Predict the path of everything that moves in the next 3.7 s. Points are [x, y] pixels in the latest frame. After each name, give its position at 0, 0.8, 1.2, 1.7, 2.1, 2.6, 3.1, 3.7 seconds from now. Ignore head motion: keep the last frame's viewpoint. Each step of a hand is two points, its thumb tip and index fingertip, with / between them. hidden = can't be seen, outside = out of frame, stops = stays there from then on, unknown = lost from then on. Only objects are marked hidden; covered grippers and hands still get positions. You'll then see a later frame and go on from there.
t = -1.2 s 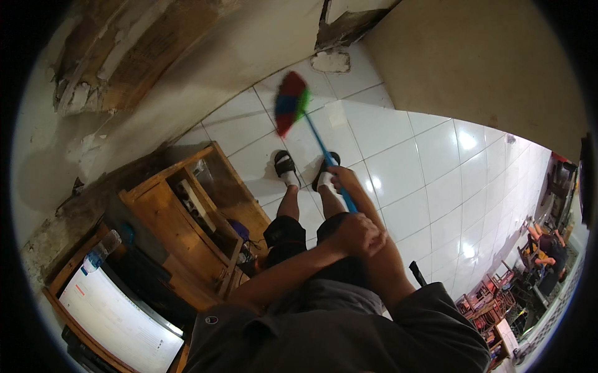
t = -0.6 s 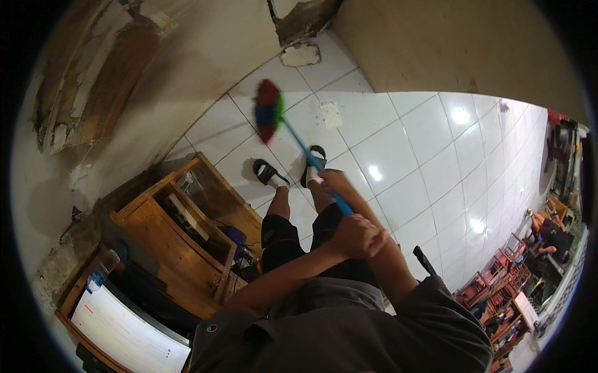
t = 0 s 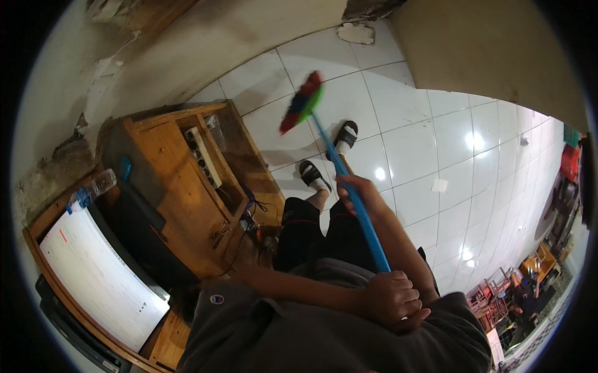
broom with blue handle and multicolored bristles: [330, 147] [359, 161] [349, 96] [437, 76] [443, 90] [476, 148] [466, 155] [434, 206]
left hand: [423, 309]/[408, 309] [380, 309]/[364, 307] [420, 178]/[406, 184] [479, 155]/[467, 160] [479, 179]/[468, 181] [498, 255]/[486, 252] [478, 223]/[471, 215] [475, 238]/[465, 230]
right hand: [345, 176]/[338, 181] [362, 175]/[358, 178] [345, 111]/[345, 120] [418, 91]/[413, 93] [421, 105]/[414, 104] [451, 171]/[445, 173] [442, 164]/[439, 165] [400, 189]/[400, 192]

